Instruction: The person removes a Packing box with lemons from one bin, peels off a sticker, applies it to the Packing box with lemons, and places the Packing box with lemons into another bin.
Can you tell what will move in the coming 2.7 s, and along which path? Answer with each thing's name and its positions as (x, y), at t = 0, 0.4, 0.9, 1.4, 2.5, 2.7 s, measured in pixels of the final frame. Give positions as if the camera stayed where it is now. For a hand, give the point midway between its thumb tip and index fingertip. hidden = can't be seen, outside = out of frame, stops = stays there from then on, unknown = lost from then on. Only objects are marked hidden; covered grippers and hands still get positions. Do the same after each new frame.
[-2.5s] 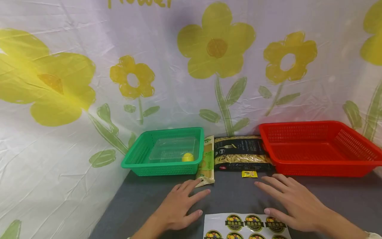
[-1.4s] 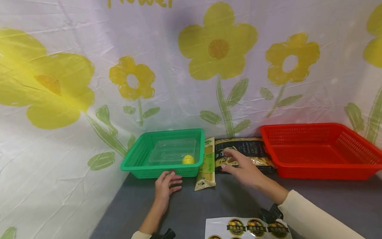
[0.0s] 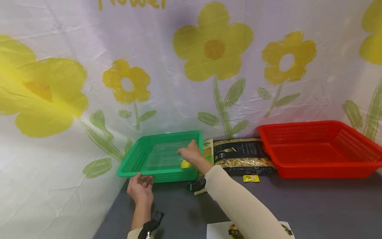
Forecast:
clear plastic box with a lemon: (170, 155) (167, 156) (165, 156) (161, 156) (169, 147) (174, 149)
right hand: (182, 144) (182, 147) (181, 151) (176, 150) (194, 134) (201, 135)

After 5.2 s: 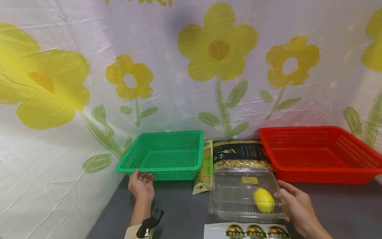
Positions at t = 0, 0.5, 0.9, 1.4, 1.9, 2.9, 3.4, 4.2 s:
left hand: (135, 169) (137, 170) (157, 178) (192, 205) (211, 233) (216, 230) stops
right hand: (269, 184) (270, 184) (277, 186) (262, 199) (240, 231) (230, 238) stops

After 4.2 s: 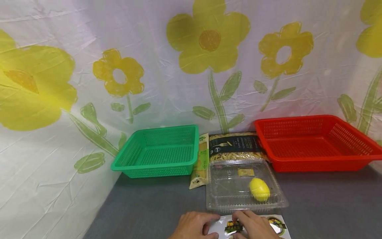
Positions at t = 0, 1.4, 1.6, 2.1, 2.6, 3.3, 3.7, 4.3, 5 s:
round black and gold fruit sticker: (233, 227) (235, 219) (238, 202) (239, 178) stops
left hand: (215, 225) (222, 216) (224, 202) (228, 177) (228, 178) (228, 178) (227, 178) (208, 168) (206, 174)
right hand: (227, 228) (229, 212) (231, 196) (235, 174) (236, 173) (237, 177) (234, 172) (265, 144) (346, 152)

